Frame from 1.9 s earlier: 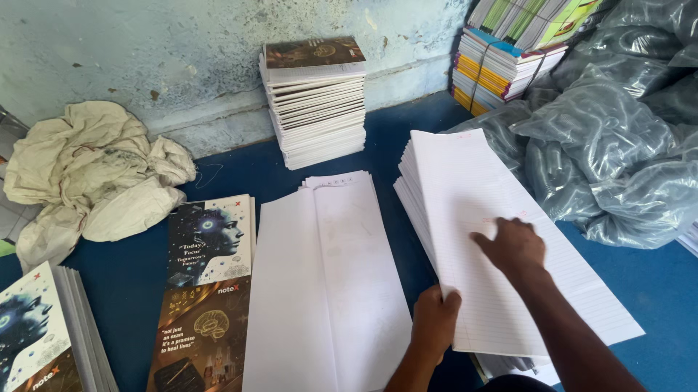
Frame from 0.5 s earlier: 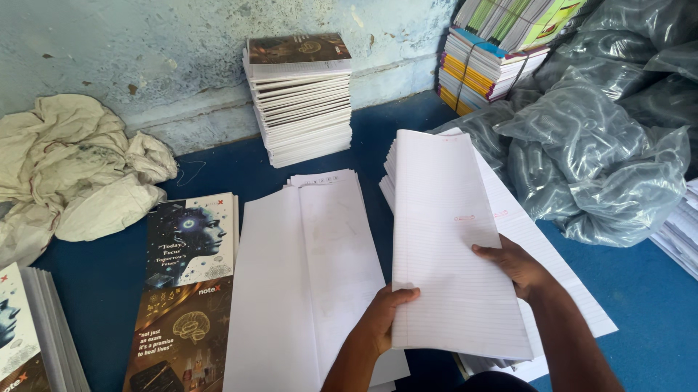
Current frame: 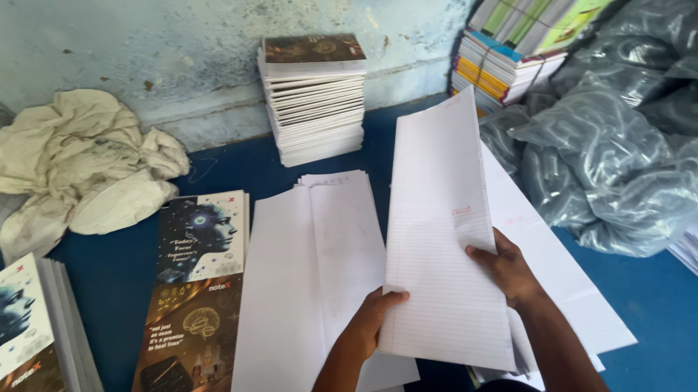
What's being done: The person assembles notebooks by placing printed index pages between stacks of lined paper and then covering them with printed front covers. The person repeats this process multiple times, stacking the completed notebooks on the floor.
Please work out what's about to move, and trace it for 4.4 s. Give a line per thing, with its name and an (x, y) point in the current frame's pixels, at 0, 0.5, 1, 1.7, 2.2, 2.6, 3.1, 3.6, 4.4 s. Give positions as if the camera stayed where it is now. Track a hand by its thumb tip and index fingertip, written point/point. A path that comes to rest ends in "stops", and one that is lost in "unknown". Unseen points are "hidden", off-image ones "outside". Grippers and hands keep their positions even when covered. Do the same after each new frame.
folded bunch of lined paper: (442, 234) (390, 244) (376, 263) (364, 266) (360, 271) hidden hidden hidden hidden
folded printed index sheet: (316, 283) (316, 283) (298, 285) (294, 282) (307, 277) (345, 272) (344, 262) (338, 260) (338, 258)
left hand: (406, 293)/(403, 291) (285, 315)/(281, 310) (268, 335)/(227, 320) (262, 317)/(257, 300) (322, 305)/(315, 285) (313, 288)/(305, 282) (300, 267)/(311, 271) (295, 257)/(307, 256) (294, 257)/(309, 258)
right hand: (467, 250)/(473, 228) (413, 262)/(417, 241) (396, 277)/(400, 262) (384, 278)/(388, 264) (375, 281)/(379, 268) (383, 282)/(382, 268) (378, 277)/(383, 262) (377, 283)/(376, 265) (374, 282)/(375, 265)

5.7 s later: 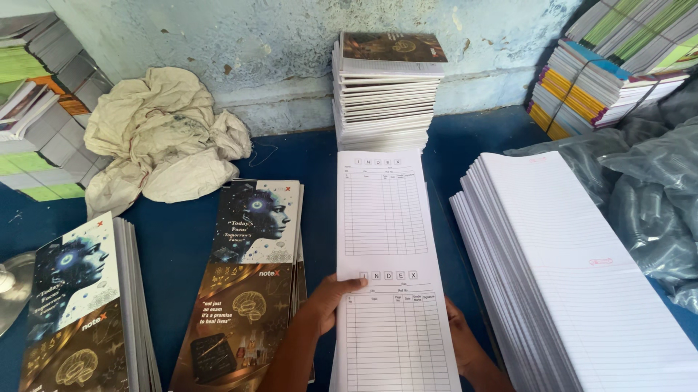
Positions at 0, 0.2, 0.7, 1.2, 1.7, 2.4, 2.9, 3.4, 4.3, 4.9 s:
folded printed index sheet: (389, 278) (389, 276) (397, 276) (397, 289) (392, 291) (392, 290) (398, 293) stops
left hand: (366, 280)/(365, 279) (366, 281)/(368, 276) (369, 280)/(374, 275) (375, 291)/(378, 285) (367, 292)/(366, 293) (357, 337)/(359, 338) (364, 337)/(368, 339) (335, 332)/(335, 336) (283, 381)/(281, 343) (267, 319)/(267, 321)
right hand: (425, 301)/(418, 294) (424, 302)/(416, 296) (467, 283)/(434, 287) (427, 290)/(426, 283) (415, 287)/(420, 286) (413, 299)/(416, 300) (423, 318)/(424, 315) (431, 316)/(434, 303) stops

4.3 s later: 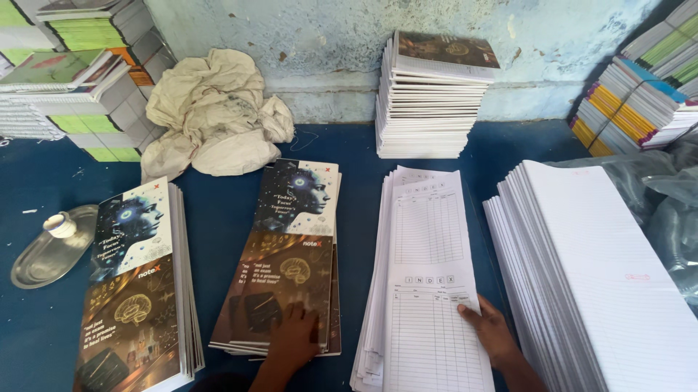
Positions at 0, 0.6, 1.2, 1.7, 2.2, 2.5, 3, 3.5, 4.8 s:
folded printed index sheet: (433, 285) (435, 283) (449, 277) (464, 270) (473, 270) (474, 271) (469, 279) (460, 273) (457, 272)
printed noteX notebook cover: (292, 246) (294, 240) (341, 252) (363, 262) (371, 267) (371, 269) (369, 265) (374, 261) (391, 279)
left hand: (314, 350)/(314, 316) (309, 289)/(307, 292) (361, 311)/(356, 316) (391, 338)/(378, 342) (388, 328)/(378, 344) (388, 323)/(383, 333) (387, 325)/(387, 321) (392, 326)/(393, 323) (348, 276)/(352, 283)
right hand: (460, 308)/(460, 297) (463, 307)/(464, 296) (478, 302)/(478, 291) (494, 295)/(493, 285) (502, 295)/(503, 284) (504, 296)/(506, 285) (499, 299)/(500, 289) (491, 297)/(492, 287) (464, 297)/(463, 285)

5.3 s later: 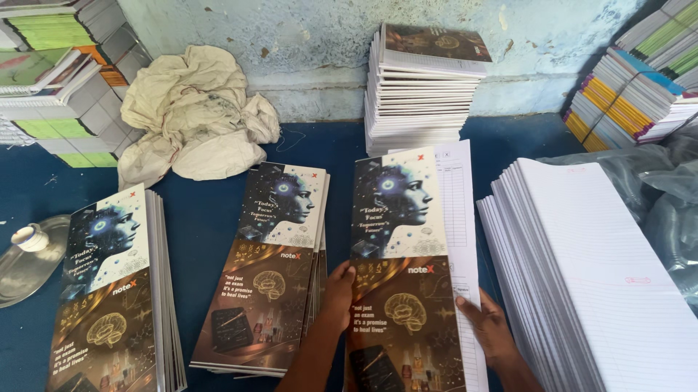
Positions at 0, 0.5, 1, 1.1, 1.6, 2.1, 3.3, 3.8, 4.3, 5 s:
folded printed index sheet: (460, 259) (470, 249) hidden hidden hidden hidden hidden hidden hidden hidden
printed noteX notebook cover: (401, 270) (418, 265) (421, 264) (421, 263) (426, 262) (422, 264) (416, 274) (414, 286) (415, 286) (406, 285)
left hand: (351, 268)/(354, 262) (366, 260)/(374, 253) (369, 260)/(377, 253) (369, 260)/(379, 253) (375, 260)/(384, 253) (376, 259)/(382, 257) (385, 278)/(381, 267) (387, 290)/(384, 278) (386, 290)/(386, 288) (348, 338)/(355, 338)
right hand: (459, 301)/(456, 288) (465, 302)/(463, 284) (481, 298)/(469, 283) (484, 299)/(467, 281) (467, 304)/(460, 287) (460, 309)/(452, 299) (462, 303)/(456, 292) (445, 312)/(448, 305) (450, 310)/(452, 299) (440, 309)/(444, 298)

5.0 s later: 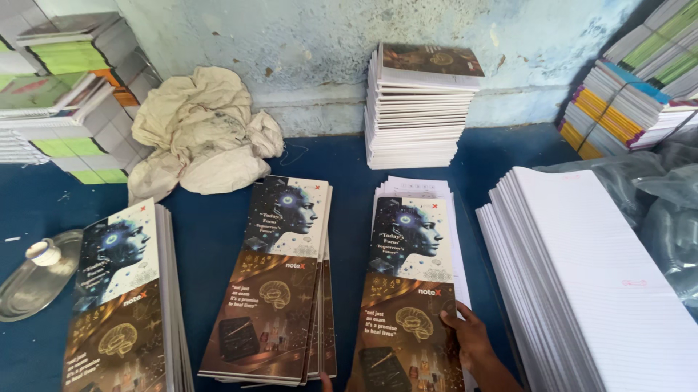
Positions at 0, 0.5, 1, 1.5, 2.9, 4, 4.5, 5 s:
printed noteX notebook cover: (408, 290) (404, 287) (401, 283) (374, 262) (164, 263) (117, 307) (124, 308) (123, 313)
left hand: (352, 343)/(359, 344) (370, 348)/(369, 342) (368, 354)/(363, 342) (342, 344)/(333, 331) (132, 370)/(128, 365) outside outside outside
right hand: (442, 312)/(445, 302) (436, 310)/(438, 301) (434, 307)/(435, 299) (403, 276)/(405, 266) (181, 312)/(201, 280) (142, 365)/(158, 334) (153, 372)/(164, 345) (161, 364)/(177, 347)

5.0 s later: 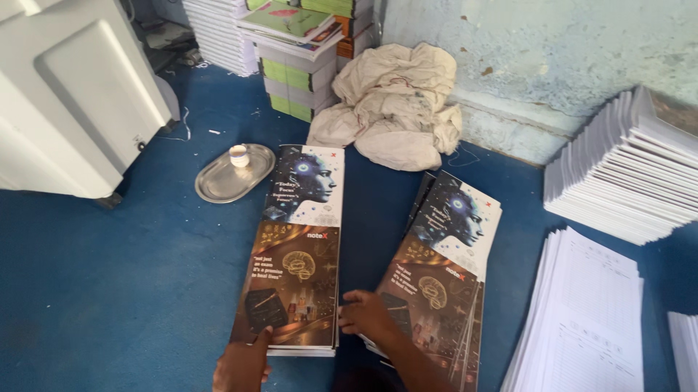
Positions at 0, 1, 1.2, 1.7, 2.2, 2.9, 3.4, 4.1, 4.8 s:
folded printed index sheet: (591, 324) (591, 324) (591, 324) (591, 324) (591, 324) (591, 324) (591, 324) (591, 324) (609, 345)
left hand: (268, 329)/(261, 359) (406, 278)/(392, 300) (447, 297)/(440, 320) (500, 367)/(495, 351) outside/(508, 374) outside/(514, 379) outside/(507, 380) outside/(514, 376) outside/(587, 391)
right hand: (341, 309)/(346, 298) (486, 333)/(477, 320) (511, 350)/(505, 338) outside outside outside outside outside outside

